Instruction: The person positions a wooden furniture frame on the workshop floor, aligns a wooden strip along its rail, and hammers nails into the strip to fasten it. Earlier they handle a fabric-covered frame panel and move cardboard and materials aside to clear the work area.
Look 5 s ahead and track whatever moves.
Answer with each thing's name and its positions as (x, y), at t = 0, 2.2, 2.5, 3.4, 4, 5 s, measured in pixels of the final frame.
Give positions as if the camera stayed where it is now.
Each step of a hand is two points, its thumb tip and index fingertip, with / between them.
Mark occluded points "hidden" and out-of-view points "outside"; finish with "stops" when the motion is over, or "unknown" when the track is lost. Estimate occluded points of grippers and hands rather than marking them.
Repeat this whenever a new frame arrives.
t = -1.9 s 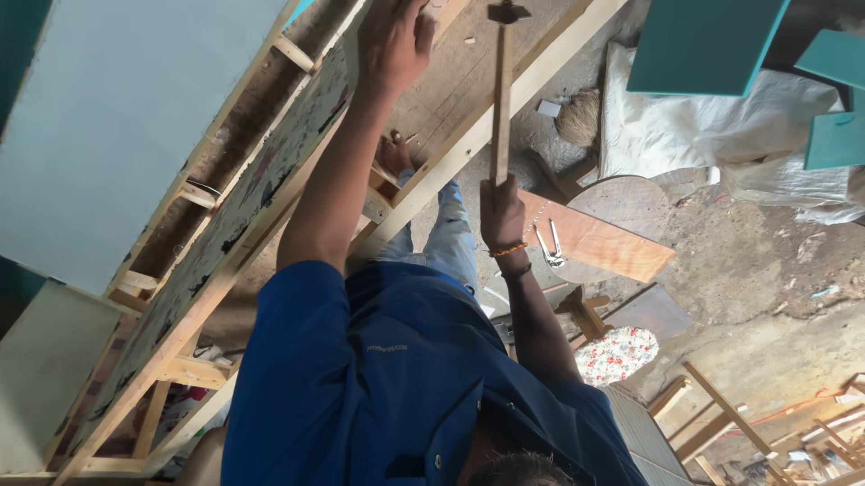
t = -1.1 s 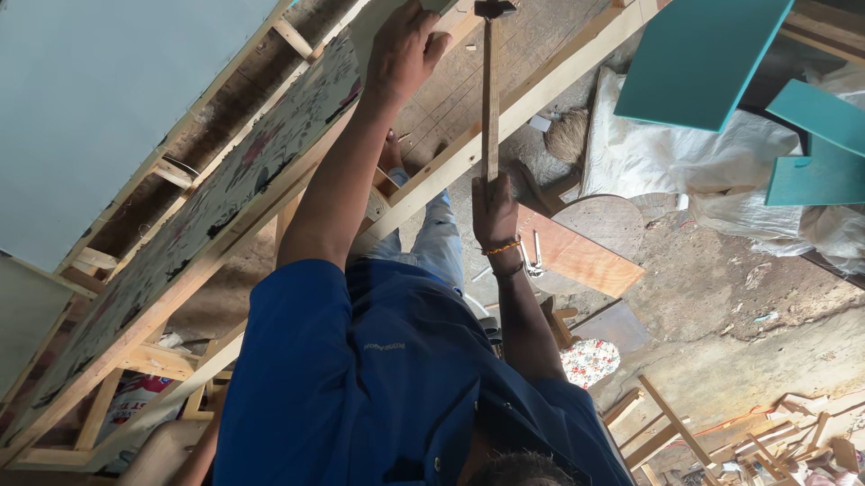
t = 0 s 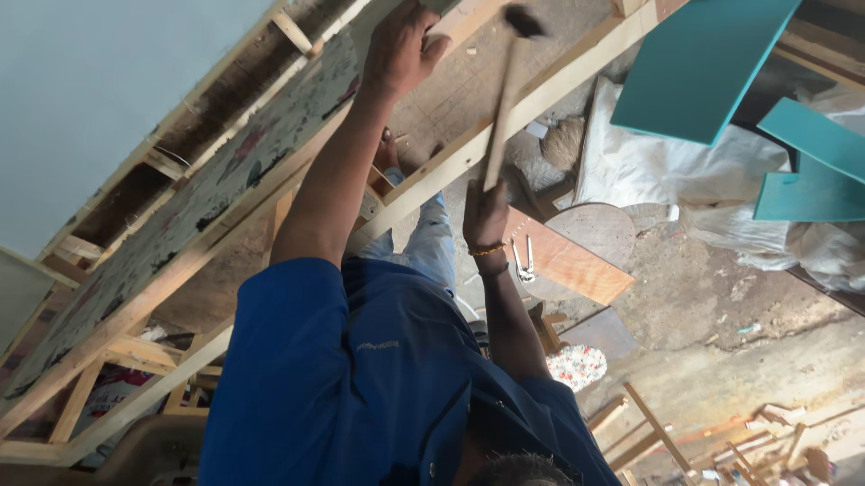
wooden-handled hammer: (504, 103) (546, 125) (538, 149) (470, 248) (409, 248) (446, 230)
small metal nails: hidden hidden (440, 187) (422, 275) (372, 296) hidden
left hand: (458, 30)/(440, 8) (443, 26)/(435, 18) (431, 165)/(445, 162) (410, 256)/(421, 251) (391, 299)/(395, 295) (322, 119)/(318, 122)
right hand: (471, 168)/(483, 167) (483, 198)/(503, 190) (470, 219)/(492, 210) (430, 294)/(453, 289) (399, 305)/(419, 303) (393, 296)/(406, 293)

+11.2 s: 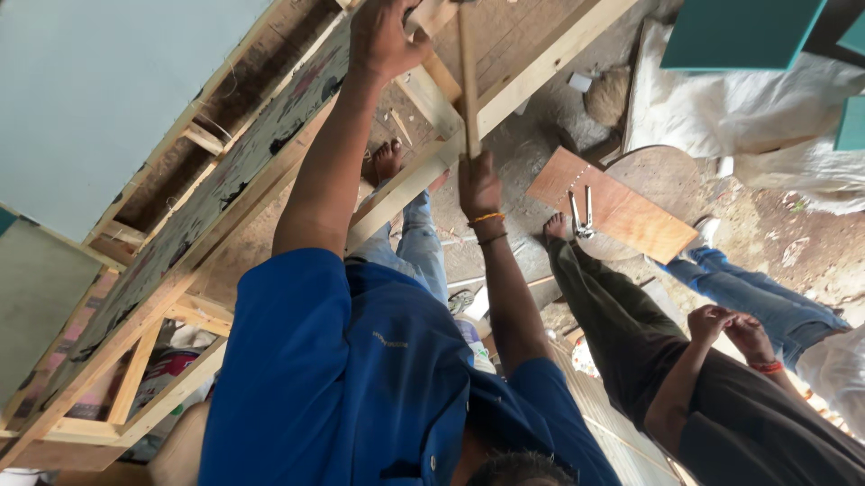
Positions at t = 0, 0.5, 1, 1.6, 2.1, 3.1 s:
wooden-handled hammer: (468, 74) (490, 97) (516, 153) (468, 186) (466, 235) (403, 207)
small metal nails: hidden hidden hidden (445, 255) (424, 311) (362, 283)
right hand: (462, 140)/(476, 144) (456, 124)/(476, 124) (478, 206)/(490, 206) (452, 267)/(465, 264) (438, 320)/(449, 302) (390, 295)/(403, 284)

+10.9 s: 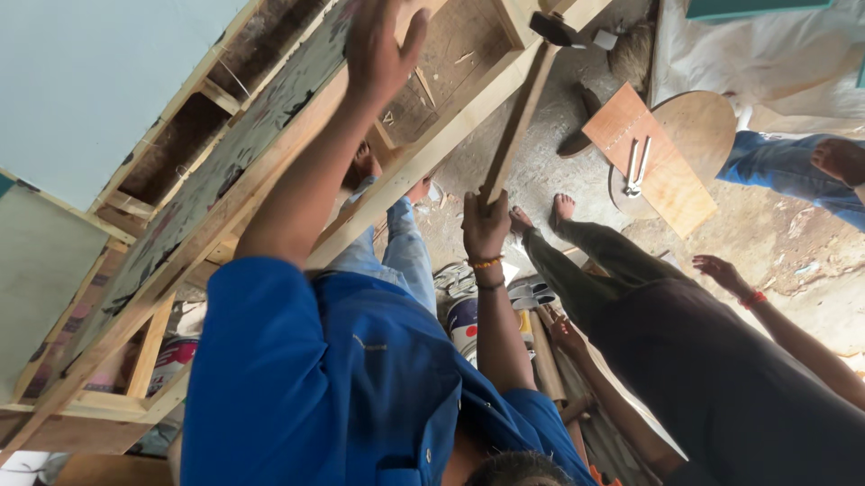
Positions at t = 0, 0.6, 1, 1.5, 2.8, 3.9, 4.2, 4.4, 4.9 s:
wooden-handled hammer: (520, 115) (508, 161) (519, 185) (488, 192) (451, 204) (419, 177) (415, 183) (380, 165) (362, 158)
small metal nails: hidden (444, 208) (441, 231) (407, 261) hidden hidden hidden hidden hidden
left hand: (418, 12)/(402, 16) (443, 200)/(452, 188) (437, 227)/(445, 212) (416, 260)/(418, 256) (317, 82)/(312, 81) (329, 81)/(325, 79) stops
right hand: (466, 186)/(481, 182) (441, 232)/(463, 228) (447, 255)/(467, 254) (424, 274)/(443, 267) (399, 281)/(414, 276) (384, 260)/(398, 258) (383, 253)/(398, 247) (378, 241)/(391, 235) (367, 232)/(381, 226)

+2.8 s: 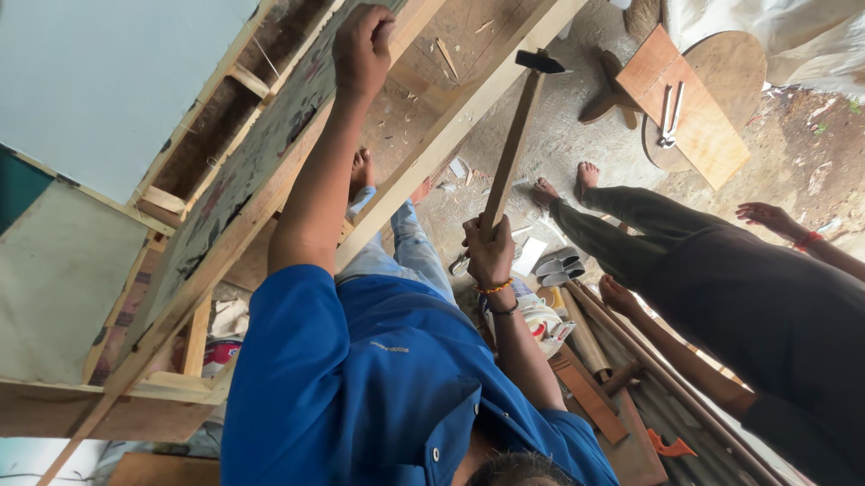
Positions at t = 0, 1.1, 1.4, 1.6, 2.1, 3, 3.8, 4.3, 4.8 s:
wooden-handled hammer: (515, 140) (485, 112) (483, 118) (445, 104) (429, 97) (479, 137) (432, 91) (482, 109) (431, 93)
left hand: (396, 10)/(393, 7) (404, 11)/(403, 6) (401, 11)/(403, 5) (400, 11)/(402, 5) (402, 10)/(400, 4) (402, 30)/(381, 11) stops
right hand: (467, 224)/(480, 220) (453, 201)/(466, 199) (454, 193)/(467, 187) (445, 183)/(457, 177) (436, 174)/(448, 168) (465, 202)/(477, 207) (441, 172)/(453, 165) (450, 169)/(466, 161) (443, 160)/(458, 156)

